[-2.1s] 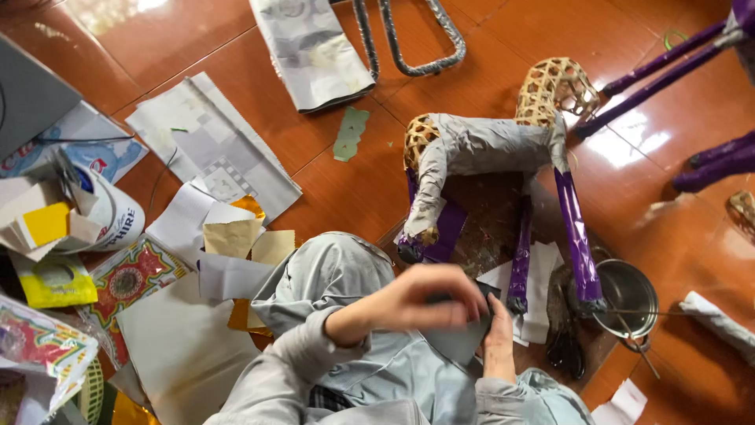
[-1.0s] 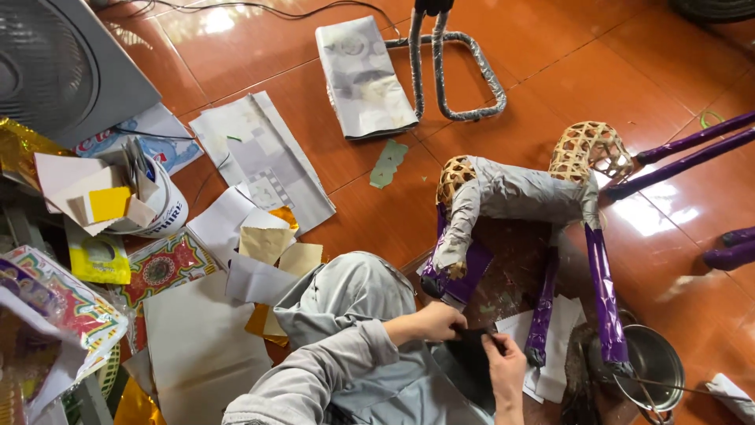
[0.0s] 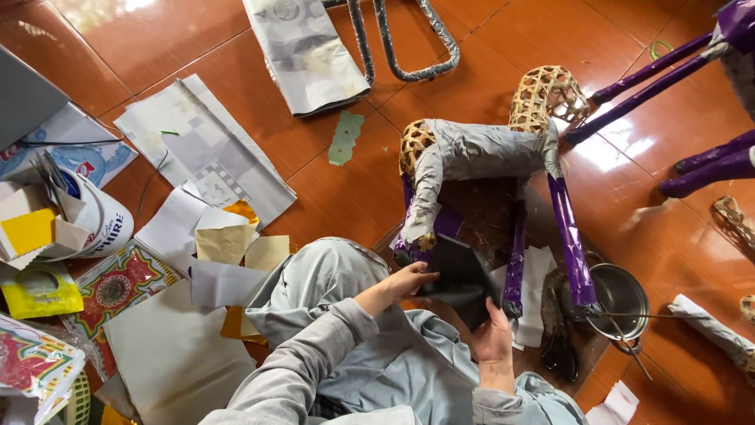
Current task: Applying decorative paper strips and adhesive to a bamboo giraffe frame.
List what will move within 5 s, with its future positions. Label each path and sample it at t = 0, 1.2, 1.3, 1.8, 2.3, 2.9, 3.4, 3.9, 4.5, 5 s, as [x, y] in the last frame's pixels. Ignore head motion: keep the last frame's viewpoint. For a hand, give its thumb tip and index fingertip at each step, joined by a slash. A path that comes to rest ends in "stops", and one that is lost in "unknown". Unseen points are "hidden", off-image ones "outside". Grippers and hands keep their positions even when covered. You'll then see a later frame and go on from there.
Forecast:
bamboo giraffe frame with purple legs: [486, 151] [486, 151] [486, 151] [486, 151] [486, 151] [486, 151] [486, 151] [495, 158] [492, 177] [492, 177]
black paper sheet: [460, 281] [459, 279] [453, 278] [459, 289] [434, 299] [439, 297] [462, 293] [461, 285] [414, 302] [427, 296]
black paper sheet: hidden hidden hidden hidden hidden hidden [346, 208] [361, 192] stops
left hand: [438, 275]/[436, 271] [429, 285]/[437, 280] [425, 285]/[431, 279] [420, 282]/[419, 272] [422, 293]/[426, 291] [425, 299]/[426, 295] [332, 214]/[336, 213] [409, 241]/[421, 240] [398, 278]/[404, 280] [399, 274]/[407, 275]
right hand: [488, 299]/[481, 286] [514, 302]/[505, 305] [500, 304]/[500, 298] [460, 309]/[467, 312] [435, 302]/[431, 305] [418, 306]/[422, 302] [462, 297]/[466, 292] [450, 301]/[461, 291] [442, 295]/[453, 283] [483, 296]/[487, 288]

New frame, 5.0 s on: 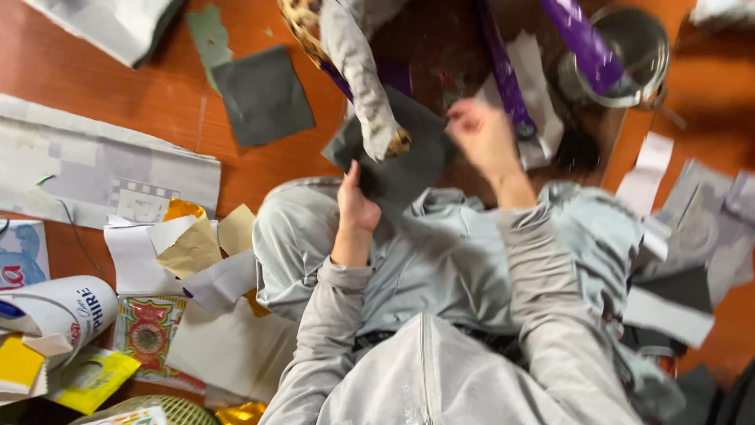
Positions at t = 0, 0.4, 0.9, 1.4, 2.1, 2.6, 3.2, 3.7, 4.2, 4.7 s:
bamboo giraffe frame with purple legs: [360, 18] [360, 18] [358, 28] [355, 27] [350, 29] [363, 21] outside outside outside outside
black paper sheet: [399, 159] [380, 146] [379, 139] [387, 158] [409, 168] [407, 163] [391, 182] [386, 175] [391, 171] [418, 152]
long white-backed purple paper strip: [652, 238] [652, 238] [652, 238] [652, 238] [652, 238] [652, 238] [652, 238] [652, 238] [665, 258] [662, 288]
left hand: [356, 161]/[366, 152] [350, 159]/[374, 146] [379, 153]/[380, 140] [379, 144]/[371, 130] [375, 143]/[371, 133] [378, 147]/[379, 143] [339, 140]/[358, 121] [337, 136]/[355, 114] [348, 136]/[363, 118] [335, 127]/[326, 102]
right hand: [453, 124]/[452, 113] [416, 169]/[407, 167] [396, 124]/[403, 119] [386, 136]/[393, 128] [459, 174]/[463, 147] [394, 160]/[385, 157] [342, 132]/[372, 69] [339, 110]/[371, 48] [675, 245]/[676, 244] [692, 279]/[694, 281]

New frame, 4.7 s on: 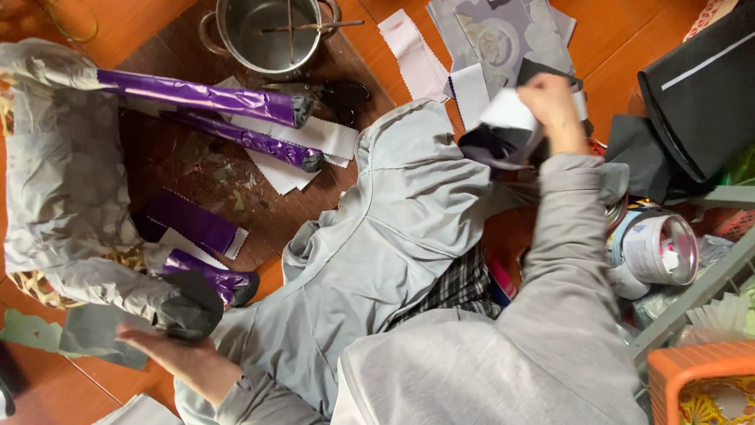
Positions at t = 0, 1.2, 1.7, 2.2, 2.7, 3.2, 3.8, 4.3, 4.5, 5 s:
purple paper strip with white back: hidden hidden hidden hidden hidden [289, 18] [306, 53] [257, 31] [252, 81] [259, 158]
long white-backed purple paper strip: [505, 128] [389, 248] [437, 221] [413, 220] [379, 248] [369, 246] [349, 267] [298, 323] stops
left hand: [123, 344]/[125, 316] [336, 273]/[330, 264] [332, 271]/[327, 260] [322, 273]/[318, 264] [315, 279]/[316, 268] [312, 273]/[315, 262] [313, 265]/[312, 255] [304, 245]/[293, 236] [291, 245]/[287, 237] [267, 255]/[258, 247]
right hand: [521, 93]/[524, 92] [453, 226]/[430, 201] [550, 149]/[550, 135] [332, 244]/[328, 235] [327, 249]/[325, 243] [264, 4]/[267, 2] [256, 48]/[256, 45] outside [272, 82]/[271, 80] [260, 231]/[248, 226]

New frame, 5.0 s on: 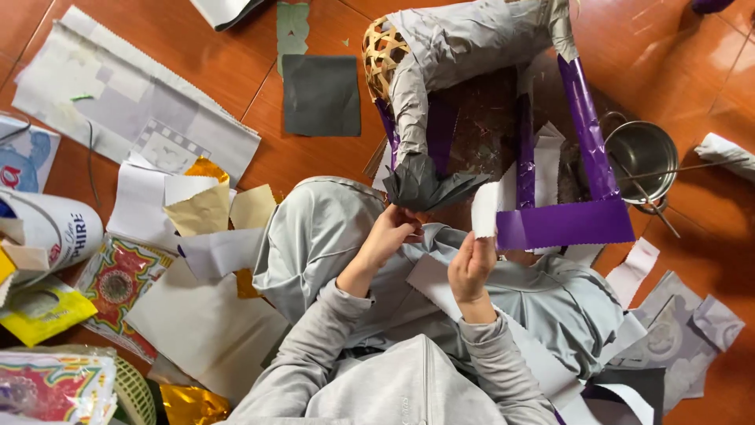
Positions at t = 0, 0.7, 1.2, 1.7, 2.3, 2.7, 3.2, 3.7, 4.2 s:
bamboo giraffe frame with purple legs: [472, 41] [466, 37] [469, 52] [466, 50] [466, 52] [463, 56] [462, 54] [453, 50] [460, 58]
black paper sheet: [425, 187] [405, 188] [412, 203] [408, 210] [407, 209] [411, 207] [411, 205] [409, 203] [396, 211]
purple paper strip with white back: [554, 224] [537, 214] [536, 231] [531, 216] [528, 198] [536, 203] [532, 195] [538, 215] [518, 223]
left hand: [416, 225]/[417, 214] [407, 175]/[416, 168] [421, 170]/[434, 172] [422, 175]/[430, 177] [408, 168]/[428, 177] [409, 169]/[428, 179] [412, 172]/[428, 175] [414, 177]/[425, 185] [395, 167]/[417, 174]
right hand: [473, 231]/[475, 220] [432, 205]/[431, 193] [430, 209]/[433, 186] [423, 192]/[422, 178] [412, 150]/[410, 125] [407, 143]/[402, 116] [409, 126]/[407, 102] [474, 172]/[475, 151] [410, 202]/[404, 182]

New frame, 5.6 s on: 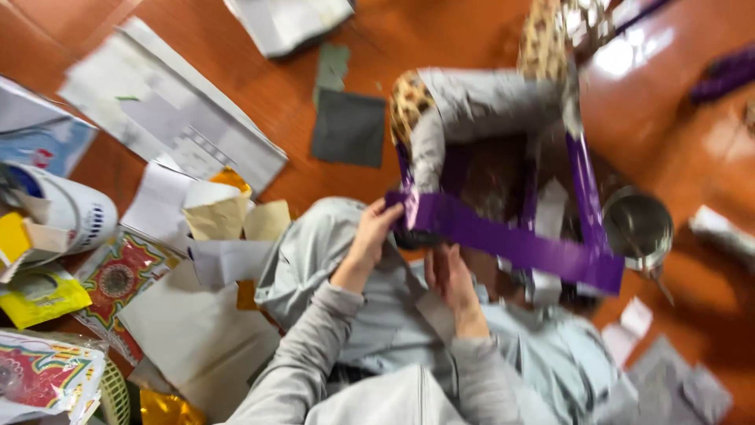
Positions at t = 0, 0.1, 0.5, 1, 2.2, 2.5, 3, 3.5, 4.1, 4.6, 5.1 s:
bamboo giraffe frame with purple legs: [490, 104] [498, 104] [501, 127] [501, 127] [502, 109] [485, 106] [495, 114] [491, 118] [486, 114] [494, 115] [484, 116]
purple paper strip with white back: [507, 242] [509, 243] [515, 245] [527, 241] [513, 238] [514, 213] [392, 195] [456, 185] [475, 193] [475, 225] [414, 221]
left hand: [401, 208]/[405, 202] [402, 210]/[407, 205] [397, 212]/[404, 212] [407, 215]/[404, 208] [413, 211]/[420, 206] [419, 210]/[416, 200] [381, 186]/[356, 162] [488, 220]/[503, 181] [441, 217]/[437, 202] [439, 212]/[434, 204] [415, 199]/[412, 191]
right hand: [457, 244]/[429, 249] [471, 242]/[450, 251] [472, 237]/[472, 231] [474, 232]/[471, 239] [423, 205]/[450, 194] [418, 207]/[411, 203] [432, 202]/[422, 204] [472, 211]/[474, 193] [528, 204]/[520, 202] [432, 212]/[444, 193] [422, 192]/[412, 198]

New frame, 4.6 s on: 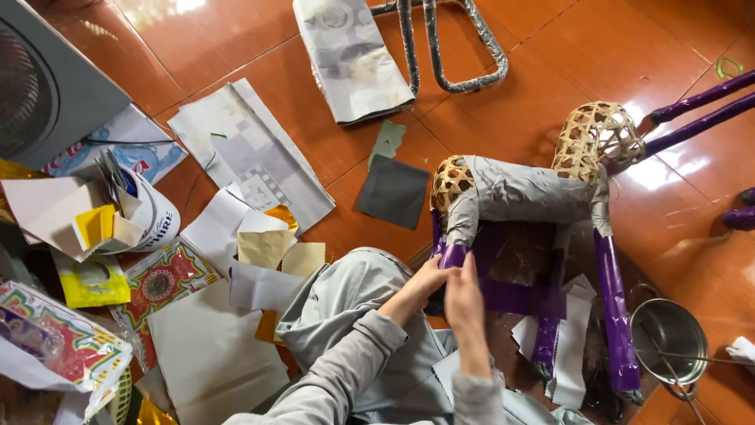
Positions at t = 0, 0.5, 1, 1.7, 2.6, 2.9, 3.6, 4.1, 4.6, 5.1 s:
purple paper strip with white back: [495, 289] [436, 273] [411, 212] [490, 260] [448, 251] [435, 257] [456, 267] [462, 261] [449, 257] [446, 257]
wooden glue stick: [668, 366] [668, 366] [668, 366] [668, 366] [668, 366] [668, 366] [668, 366] [664, 369] [683, 372] [552, 283]
left hand: [463, 269]/[459, 261] [442, 252]/[440, 244] [420, 198]/[397, 170] [460, 264]/[441, 224] [453, 265]/[433, 228] [449, 259]/[437, 231] [466, 236]/[458, 198] [485, 233]/[488, 204] [468, 221]/[473, 212] [451, 222]/[457, 206]
right hand: [458, 267]/[471, 252] [450, 248]/[438, 251] [451, 243]/[459, 235] [471, 258]/[464, 261] [460, 243]/[453, 242] [458, 227]/[440, 235] [534, 286]/[546, 274] [650, 396]/[653, 386] [674, 418]/[677, 403] [546, 325]/[552, 306]

